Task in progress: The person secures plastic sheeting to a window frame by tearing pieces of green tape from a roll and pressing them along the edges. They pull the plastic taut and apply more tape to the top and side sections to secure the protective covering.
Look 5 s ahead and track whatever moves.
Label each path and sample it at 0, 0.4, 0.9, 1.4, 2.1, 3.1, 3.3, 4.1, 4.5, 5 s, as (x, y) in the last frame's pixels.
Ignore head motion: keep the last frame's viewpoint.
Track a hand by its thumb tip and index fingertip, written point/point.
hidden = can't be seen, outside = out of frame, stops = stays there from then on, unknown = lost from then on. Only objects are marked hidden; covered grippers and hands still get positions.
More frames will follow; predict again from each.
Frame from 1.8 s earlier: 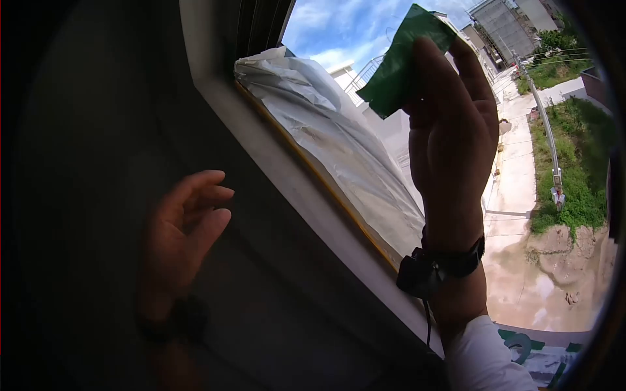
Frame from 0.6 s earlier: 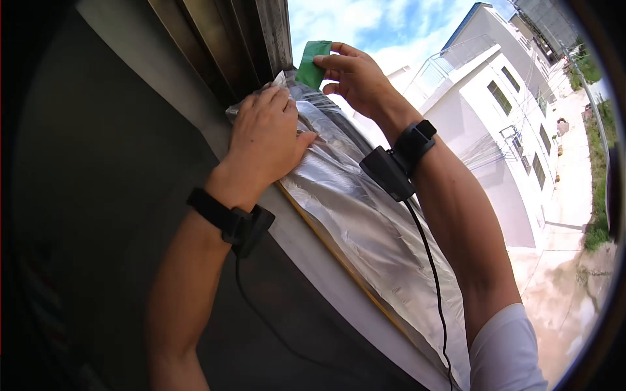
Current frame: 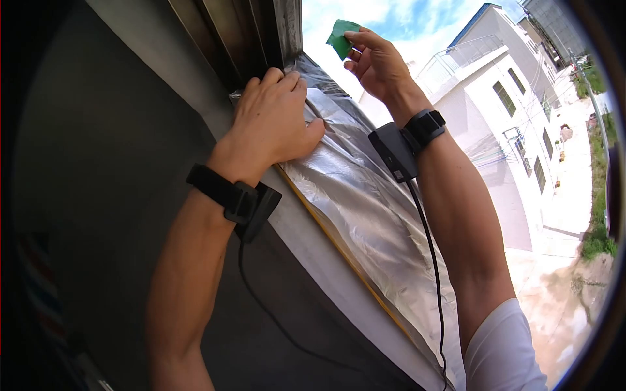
piece of green tape: (341, 37) (306, 62) (314, 56) (303, 67) (305, 67) (301, 69) (303, 69) (300, 66) (301, 75) (303, 71)
left hand: (315, 118)/(299, 81) (308, 115)/(291, 88) (324, 109)/(314, 77) (311, 110)/(303, 90) (311, 108)/(303, 89) (313, 105)/(305, 93) (311, 101)/(304, 87) (311, 106)/(304, 84) (304, 139)/(294, 104) (240, 228)/(235, 187)
right hand: (341, 34)/(338, 30) (306, 60)/(306, 48) (313, 72)/(313, 54) (315, 65)/(297, 51) (343, 62)/(308, 52) (317, 76)/(303, 58) (316, 75)/(302, 55) (319, 78)/(309, 57) (310, 74)/(302, 58) (310, 68)/(307, 56)

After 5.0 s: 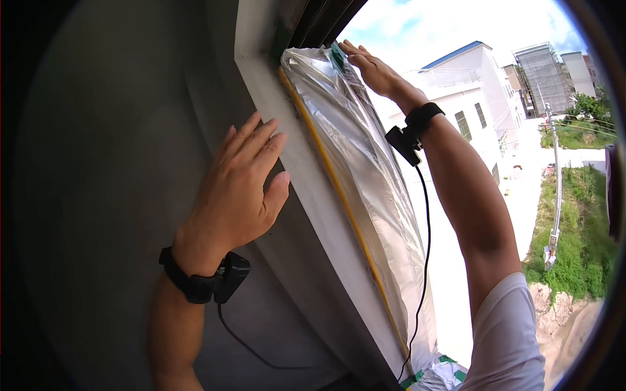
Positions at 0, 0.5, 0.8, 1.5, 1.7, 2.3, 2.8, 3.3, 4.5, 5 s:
roll of green tape: hidden outside outside outside outside outside outside outside (468, 383) outside
left hand: (281, 174)/(280, 135) (238, 275)/(237, 239) (231, 389)/(261, 372) outside outside outside outside outside outside/(469, 389) outside
right hand: (347, 58)/(339, 46) (340, 73)/(337, 53) (364, 92)/(364, 74) outside/(317, 311) outside/(356, 371) outside outside (491, 389)/(491, 389) outside outside/(485, 390)

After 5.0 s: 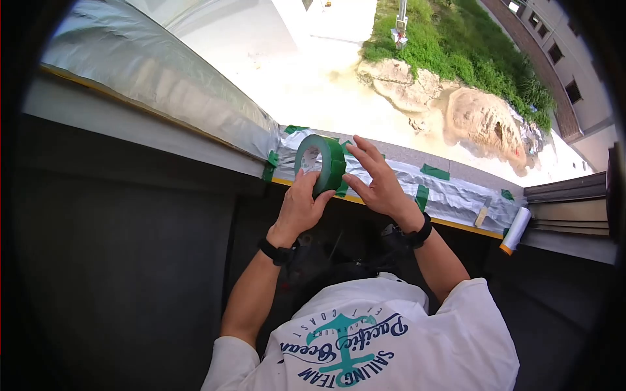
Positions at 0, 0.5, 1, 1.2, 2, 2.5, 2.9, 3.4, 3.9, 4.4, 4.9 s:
roll of green tape: (320, 164) (316, 190) (306, 214) (300, 229) (290, 239) (285, 245) (265, 236) (290, 241) (299, 226) (337, 164) (354, 168)
piece of green tape: hidden hidden hidden hidden hidden hidden hidden (326, 232) (434, 186) (436, 223) (434, 202)
left hand: (332, 191)/(323, 174) (317, 209)/(305, 182) (307, 218)/(308, 197) (300, 232)/(309, 220) (289, 247)/(293, 239) (286, 233)/(292, 230) (260, 220)/(268, 224) (302, 248)/(306, 235) (315, 245)/(317, 222) (368, 178)/(359, 140) (380, 185)/(372, 150)
right hand: (348, 176)/(348, 147) (331, 190)/(334, 185) (321, 203)/(324, 200) (320, 202)/(324, 199) (291, 253)/(288, 243) (295, 245)/(297, 242) (295, 263)/(291, 256) (319, 240)/(326, 227) (422, 187)/(427, 187) (433, 220)/(434, 220) (443, 208)/(436, 194)

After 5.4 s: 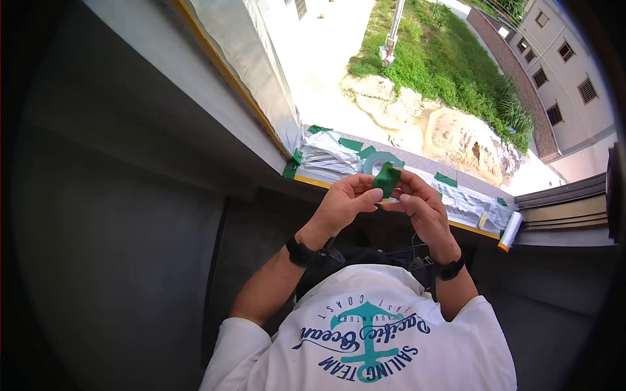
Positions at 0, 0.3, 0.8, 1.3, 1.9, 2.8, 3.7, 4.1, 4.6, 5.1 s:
piece of green tape: (386, 180) (334, 191) (207, 167) (155, 108) hidden hidden outside outside hidden hidden
left hand: (378, 192)/(383, 185) (330, 194)/(336, 187) (207, 184)/(201, 171) (173, 116)/(168, 82) unknown
right hand: (403, 197)/(390, 171) (349, 210)/(338, 181) (333, 180)/(346, 120) (138, 93)/(154, 89) unknown

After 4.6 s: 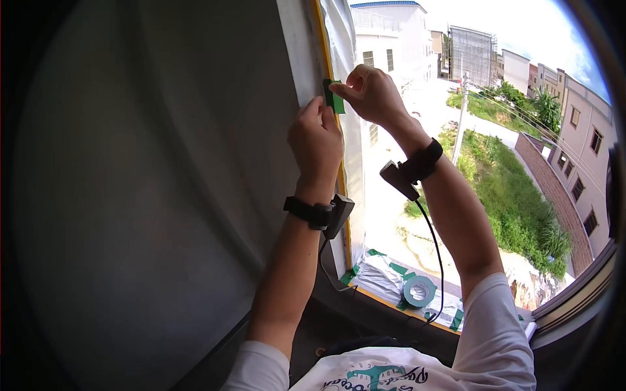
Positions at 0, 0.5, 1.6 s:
left hand: (328, 108)/(321, 101) (339, 105)/(329, 90) (343, 110)/(339, 108)
right hand: (331, 87)/(351, 85) (342, 90)/(347, 95) (351, 110)/(348, 100)

